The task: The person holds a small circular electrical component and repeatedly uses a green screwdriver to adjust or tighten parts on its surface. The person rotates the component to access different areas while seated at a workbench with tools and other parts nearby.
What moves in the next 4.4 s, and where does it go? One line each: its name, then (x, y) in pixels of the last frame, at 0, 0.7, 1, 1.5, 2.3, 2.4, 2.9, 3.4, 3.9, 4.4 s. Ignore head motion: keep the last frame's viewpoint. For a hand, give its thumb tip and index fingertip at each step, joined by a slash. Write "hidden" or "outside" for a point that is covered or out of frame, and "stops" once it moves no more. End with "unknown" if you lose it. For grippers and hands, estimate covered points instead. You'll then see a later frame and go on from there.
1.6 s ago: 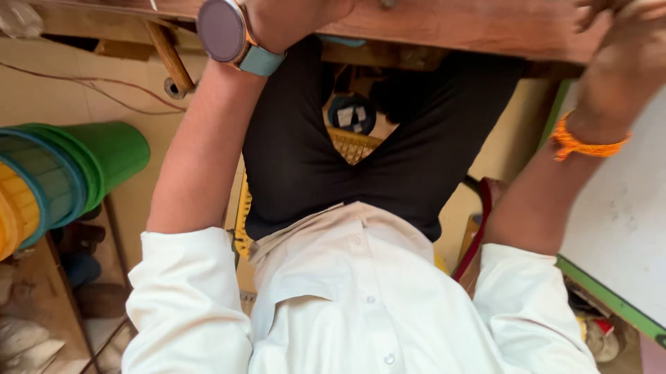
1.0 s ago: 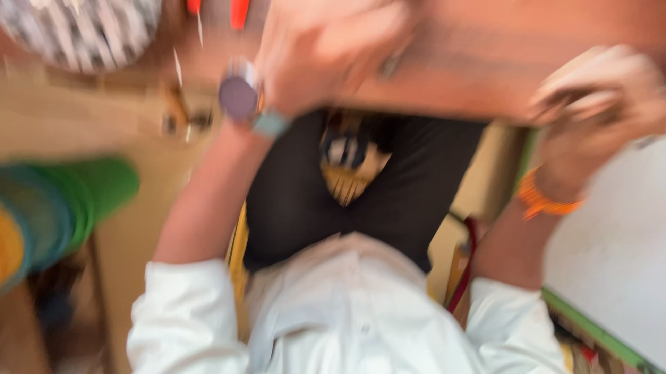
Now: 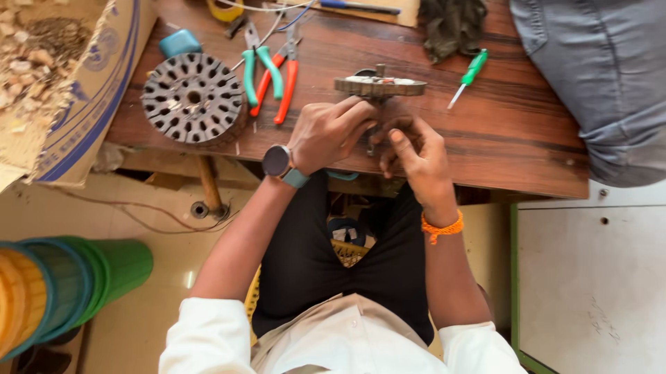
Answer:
left hand: (371, 124)/(368, 116) (383, 111)/(380, 108) (382, 106)/(379, 101) (380, 102)/(375, 100) (386, 104)/(394, 71) (387, 103)/(394, 71) (388, 102)/(397, 69) (374, 127)/(397, 110) (384, 122)/(384, 117) (382, 107)/(376, 110)
right hand: (394, 132)/(386, 128) (409, 98)/(413, 97) (405, 78)/(405, 75) (393, 42)/(400, 39) (417, 85)/(417, 80) (416, 86)/(417, 82) (403, 113)/(403, 113) (403, 134)/(404, 131) (418, 134)/(416, 124) (405, 80)/(411, 82)

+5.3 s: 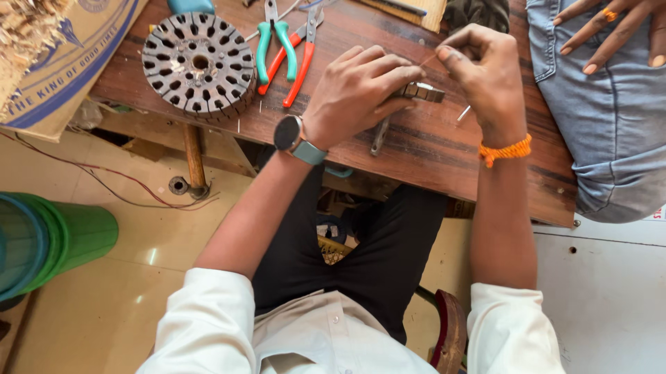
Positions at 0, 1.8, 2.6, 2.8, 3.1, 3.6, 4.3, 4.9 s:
round slotted metal stator on a shaft: (401, 89) (395, 91) (412, 85) (416, 85) (412, 84) (419, 92) (401, 85) (405, 85)
left hand: (411, 102)/(417, 69) outside (413, 129)/(420, 111) (413, 124)/(416, 117) (420, 121)/(420, 116) (399, 122)/(405, 112) (400, 104)/(399, 103) (398, 105)/(397, 102)
right hand: (440, 51)/(440, 52) (394, 133)/(396, 125) (442, 139)/(444, 138) (448, 136)/(455, 138) (452, 135)/(461, 142) (428, 143)/(436, 144) (424, 82)/(429, 87) (430, 70)/(432, 71)

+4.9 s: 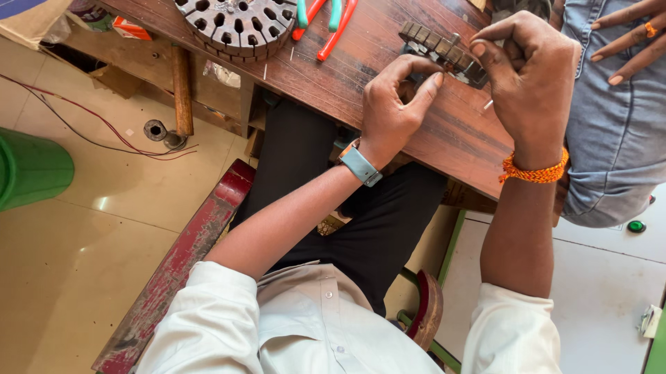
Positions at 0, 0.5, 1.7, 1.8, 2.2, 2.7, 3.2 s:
round slotted metal stator on a shaft: (444, 55) (441, 56) (431, 62) (431, 62) (434, 60) (432, 61) (441, 67)
left hand: (436, 75)/(435, 72) (443, 68)/(439, 55) (404, 109)/(432, 96) (402, 109)/(421, 100) (426, 87)/(419, 84) (428, 81)/(421, 77) (445, 83)/(463, 54)
right hand: (481, 42)/(484, 44) (472, 31)/(474, 27) (421, 122)/(430, 121) (431, 136)/(436, 130) (476, 62)/(480, 67) (466, 29)/(469, 24) (495, 65)/(498, 59)

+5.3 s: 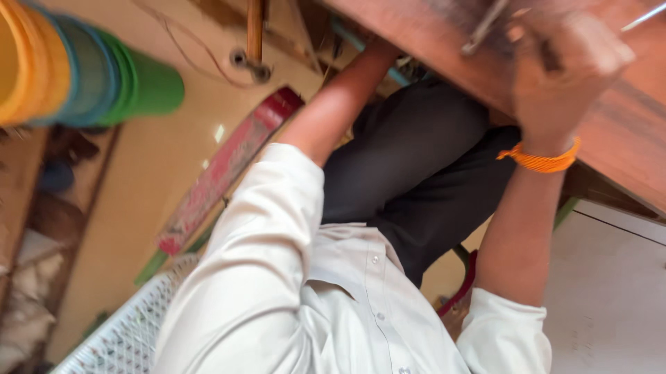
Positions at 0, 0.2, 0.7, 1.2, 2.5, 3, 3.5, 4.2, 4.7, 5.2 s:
left hand: (445, 7)/(431, 5) (451, 19)/(438, 15) (446, 18)/(433, 13) (449, 20)/(436, 13) (407, 104)/(414, 79) (491, 41)/(493, 24) outside outside outside outside
right hand: (534, 44)/(532, 35) (517, 51)/(511, 48) (489, 49)/(493, 44) (488, 51)/(493, 45) (496, 57)/(495, 43) (520, 79)/(524, 66) outside outside (569, 9)/(574, 10) (529, 39)/(531, 33)

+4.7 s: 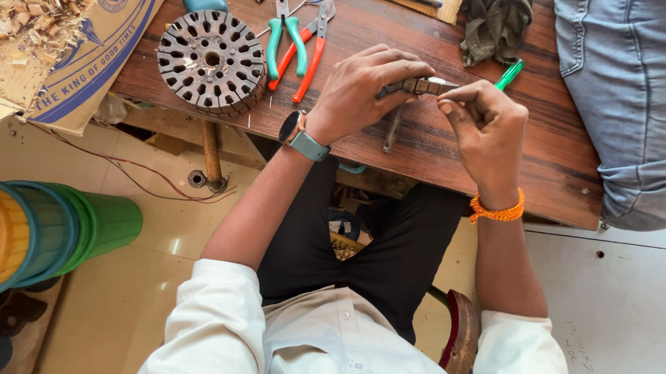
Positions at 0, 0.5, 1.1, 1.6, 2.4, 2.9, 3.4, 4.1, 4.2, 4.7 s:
left hand: (412, 99)/(428, 67) (413, 97)/(428, 66) (408, 120)/(408, 111) (411, 97)/(403, 96) (420, 101)/(427, 68) (403, 106)/(426, 81) (408, 114)/(402, 107) (411, 108)/(405, 107) (411, 103)/(405, 102) (431, 100)/(435, 65)
right hand: (443, 101)/(446, 101) (426, 120)/(426, 117) (439, 121)/(440, 119) (444, 56)/(443, 60) (463, 74)/(466, 76) (411, 126)/(409, 122) (442, 112)/(443, 110) (445, 64)/(447, 65) (446, 57)/(448, 59) (457, 34)/(457, 34)

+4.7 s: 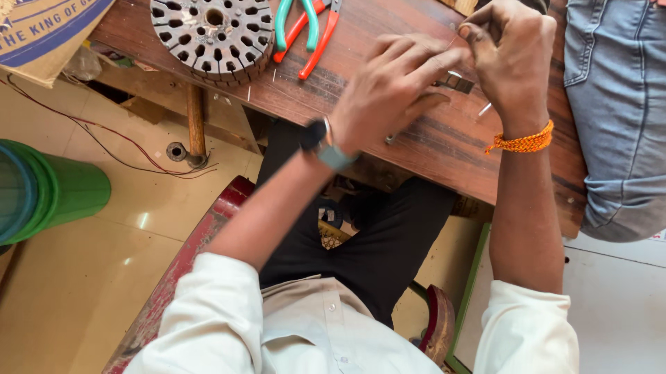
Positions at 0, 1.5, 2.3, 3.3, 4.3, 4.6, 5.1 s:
thin copper wire: hidden hidden hidden (476, 76) hidden hidden (445, 44)
left hand: (441, 93)/(452, 55) (394, 127)/(415, 113) (422, 88)/(419, 87) (433, 89)/(446, 58) (418, 112)/(411, 103) (415, 94)/(408, 94) (421, 90)/(414, 86)
right hand: (473, 27)/(473, 27) (405, 151)/(407, 149) (456, 41)/(458, 42) (507, 78)/(505, 78) (448, 124)/(452, 125) (464, 56)/(468, 64) (466, 21)/(466, 20)

